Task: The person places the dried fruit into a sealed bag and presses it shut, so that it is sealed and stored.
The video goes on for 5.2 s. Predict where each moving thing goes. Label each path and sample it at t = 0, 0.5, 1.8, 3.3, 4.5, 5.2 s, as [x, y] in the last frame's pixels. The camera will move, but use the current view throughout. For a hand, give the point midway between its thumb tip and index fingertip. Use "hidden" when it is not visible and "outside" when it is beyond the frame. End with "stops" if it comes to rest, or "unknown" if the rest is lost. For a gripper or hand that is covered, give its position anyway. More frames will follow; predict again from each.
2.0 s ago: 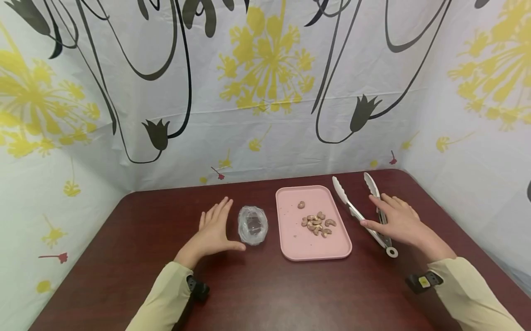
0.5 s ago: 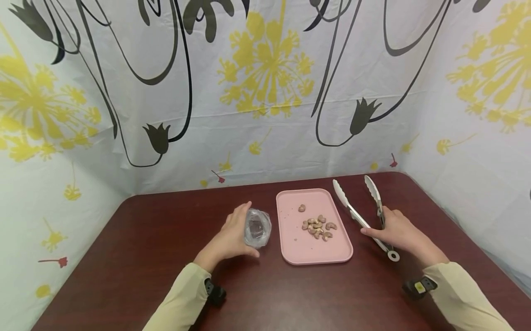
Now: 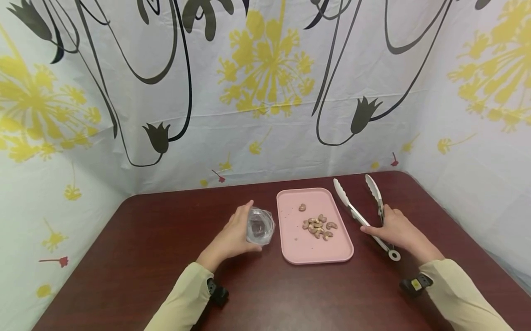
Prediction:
white-tipped metal tongs: [371, 217] [371, 217] [372, 216] [375, 215] [377, 216] [380, 225]
right hand: [379, 221] [379, 219] [382, 223] [382, 226] [388, 221] [390, 230]

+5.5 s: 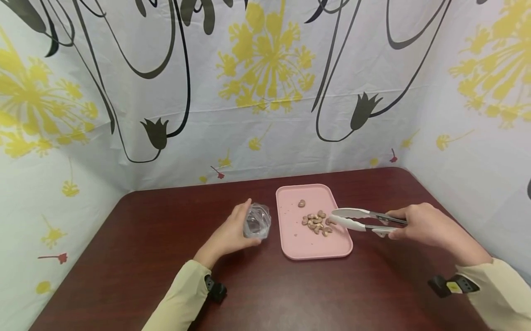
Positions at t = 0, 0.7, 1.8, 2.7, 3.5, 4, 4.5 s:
white-tipped metal tongs: [378, 222] [377, 222] [369, 222] [367, 220] [358, 218] [343, 215] [330, 211]
cashew nut: [329, 222] [328, 221] [322, 216] [320, 214] [312, 209] [297, 206] [283, 206]
right hand: [391, 229] [386, 230] [379, 230] [377, 231] [367, 226] [353, 222] [339, 217]

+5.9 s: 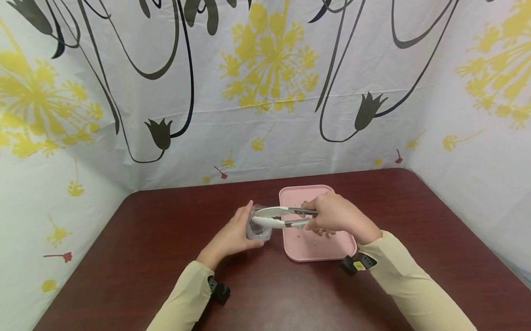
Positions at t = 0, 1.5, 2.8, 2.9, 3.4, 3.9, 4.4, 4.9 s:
white-tipped metal tongs: [297, 217] [317, 219] [358, 217] [361, 216] [365, 218] stops
right hand: [311, 228] [328, 227] [368, 223] [370, 223] [377, 224] stops

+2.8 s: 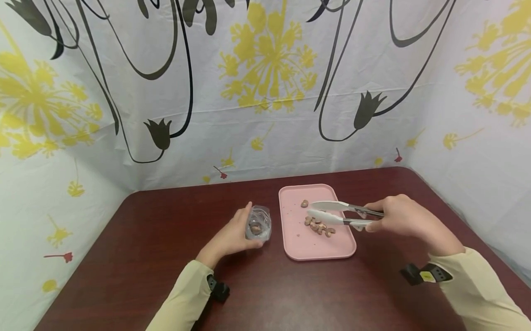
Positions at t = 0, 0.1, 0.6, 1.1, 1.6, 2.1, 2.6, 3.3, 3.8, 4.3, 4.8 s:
white-tipped metal tongs: [358, 216] [360, 215] [365, 217] [364, 219] [361, 220] [362, 220] [360, 221] [360, 220] [358, 219] [351, 218] [334, 213]
cashew nut: hidden [318, 221] [318, 221] [318, 221] [315, 219] [316, 219] [315, 218] [314, 218] [311, 217] [303, 215] [285, 212]
right hand: [367, 222] [369, 222] [376, 223] [375, 224] [373, 225] [374, 225] [373, 226] [373, 225] [372, 224] [363, 221] [344, 217]

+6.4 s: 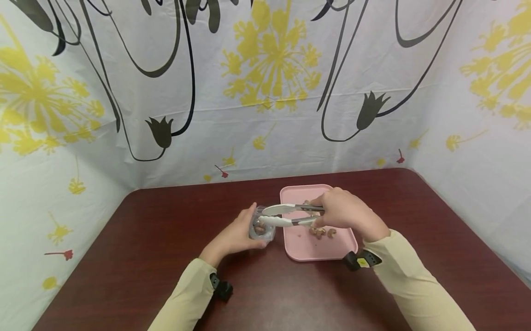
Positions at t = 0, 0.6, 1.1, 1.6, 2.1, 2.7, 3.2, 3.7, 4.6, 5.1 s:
white-tipped metal tongs: [304, 215] [323, 213] [337, 214] [353, 215] [359, 215] [359, 215] [358, 216] [357, 215] [342, 211] [317, 211]
cashew nut: [314, 215] [314, 215] [314, 215] [314, 215] [314, 215] [314, 215] [313, 214] [312, 214] [294, 208] [269, 211]
right hand: [316, 221] [334, 215] [348, 218] [365, 219] [373, 219] [372, 222] [370, 222] [370, 223] [354, 217] [330, 217]

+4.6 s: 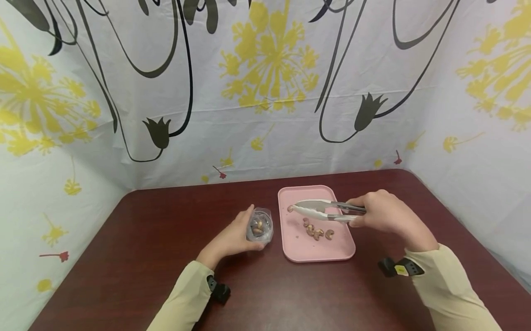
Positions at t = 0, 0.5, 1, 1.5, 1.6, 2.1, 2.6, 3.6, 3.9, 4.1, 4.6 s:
white-tipped metal tongs: [339, 211] [314, 212] [301, 217] [299, 217] [300, 217] [303, 217] [308, 214] [341, 211] [351, 213] [356, 213] [364, 212]
cashew nut: [291, 209] [266, 211] [257, 219] [255, 220] [256, 222] [258, 223] stops
right hand: [351, 218] [327, 218] [312, 222] [312, 223] [313, 224] [315, 224] [319, 222] [352, 218] [362, 220] [368, 222] [375, 220]

